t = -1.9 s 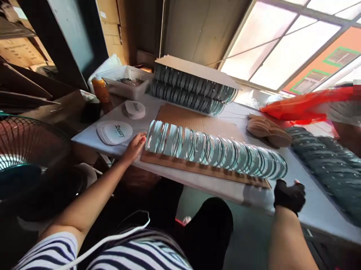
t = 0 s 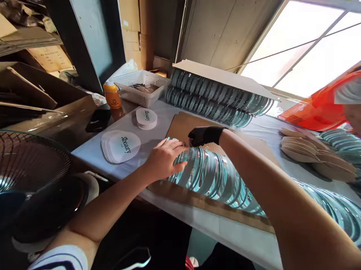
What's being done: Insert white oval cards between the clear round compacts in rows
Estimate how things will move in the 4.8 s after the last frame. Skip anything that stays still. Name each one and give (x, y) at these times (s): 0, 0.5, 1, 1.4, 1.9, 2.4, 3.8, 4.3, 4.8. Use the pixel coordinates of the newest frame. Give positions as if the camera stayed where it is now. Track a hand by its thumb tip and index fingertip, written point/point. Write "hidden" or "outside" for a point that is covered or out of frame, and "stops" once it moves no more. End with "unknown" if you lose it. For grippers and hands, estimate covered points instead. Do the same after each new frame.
row of clear round compacts: (240, 185) (240, 185) (240, 185) (240, 185) (240, 185) (240, 185) (225, 181) (229, 181) (226, 178)
left hand: (185, 162)/(189, 149) (184, 160)/(187, 148) (200, 174)/(206, 157) (201, 175)/(206, 157) (199, 174)/(204, 158) (220, 189)/(228, 169) (208, 183)/(219, 163) (209, 191)/(221, 162) (215, 186)/(222, 155)
right hand: (191, 147)/(189, 148) (181, 187)/(181, 185) (218, 153)/(216, 155) (208, 151)/(205, 151) (194, 205)/(193, 204) (228, 159)/(223, 160) outside/(352, 223) unknown

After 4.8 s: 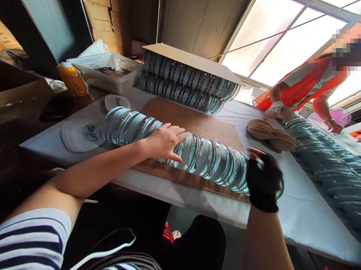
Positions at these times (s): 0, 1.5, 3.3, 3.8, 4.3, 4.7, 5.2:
row of clear round compacts: (192, 154) (177, 148) stops
left hand: (182, 162)/(188, 134) (197, 160)/(201, 141) (205, 163)/(222, 148) (208, 166)/(217, 147) (229, 176)/(235, 153) (229, 175)/(234, 152) unknown
right hand: (234, 148)/(228, 145) (207, 138)/(203, 140) unknown

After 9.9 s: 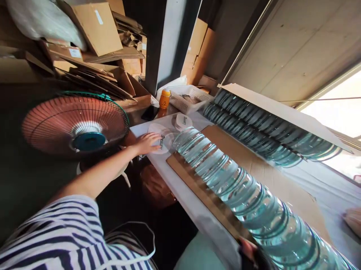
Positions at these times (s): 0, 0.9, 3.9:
stack of large white oval cards: (159, 141) (150, 145) outside
left hand: (159, 148)/(161, 140) (143, 142)/(139, 138) outside
right hand: (228, 236)/(221, 230) (151, 138)/(158, 132) outside

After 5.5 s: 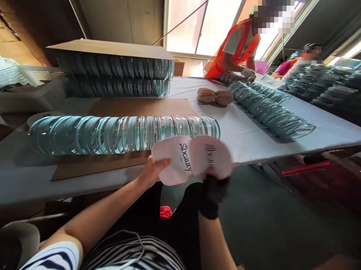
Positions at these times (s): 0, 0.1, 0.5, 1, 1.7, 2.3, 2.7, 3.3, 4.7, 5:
stack of large white oval cards: (175, 160) (180, 144) (217, 102) (213, 102) (213, 101) (214, 107) (202, 93) (197, 102) (199, 103) (190, 116)
white oval logo card: (210, 158) (269, 157) (234, 144) (219, 136) hidden hidden hidden hidden hidden hidden
white oval logo card: hidden hidden hidden hidden hidden (225, 105) (232, 147) (202, 138) hidden hidden
left hand: (170, 156)/(170, 151) (174, 141)/(172, 135) (214, 98)/(213, 96) (208, 100)/(208, 98) (208, 100)/(207, 97) (210, 108)/(209, 105) (197, 94)/(195, 91) (192, 100)/(189, 97) (196, 104)/(194, 102) (191, 115)/(189, 114)
right hand: (213, 169)/(214, 161) (246, 164)/(247, 159) (243, 146)/(245, 152) (226, 137)/(230, 140) (213, 140)/(209, 142) (232, 118)/(243, 106) (252, 151)/(252, 154) (207, 139)/(208, 141) (218, 128)/(222, 123) (212, 124)/(219, 115)

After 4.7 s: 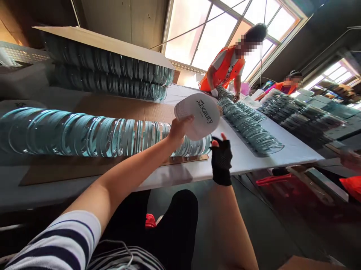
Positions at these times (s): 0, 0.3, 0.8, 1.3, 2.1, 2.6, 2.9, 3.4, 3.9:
stack of large white oval cards: (197, 116) (189, 126) (174, 106) (175, 107) (177, 115) (159, 103) (158, 106) (157, 103) (163, 107)
white oval logo card: hidden (200, 124) (189, 154) (181, 140) hidden hidden hidden hidden hidden
white oval logo card: hidden hidden hidden hidden (188, 113) (178, 156) (168, 144) hidden hidden
left hand: (195, 116)/(192, 114) (190, 126)/(188, 124) (171, 106)/(167, 102) (171, 107)/(168, 105) (175, 117)/(174, 115) (155, 99)/(151, 96) (155, 103)/(152, 100) (152, 102)/(149, 99) (159, 107)/(157, 106)
right hand: (212, 140)/(215, 135) (209, 137)/(214, 128) (194, 160)/(197, 156) (184, 143)/(184, 145) (193, 125)/(203, 114) (185, 164)/(191, 160) (173, 146)/(175, 148) (167, 148)/(166, 145) (185, 120)/(194, 109)

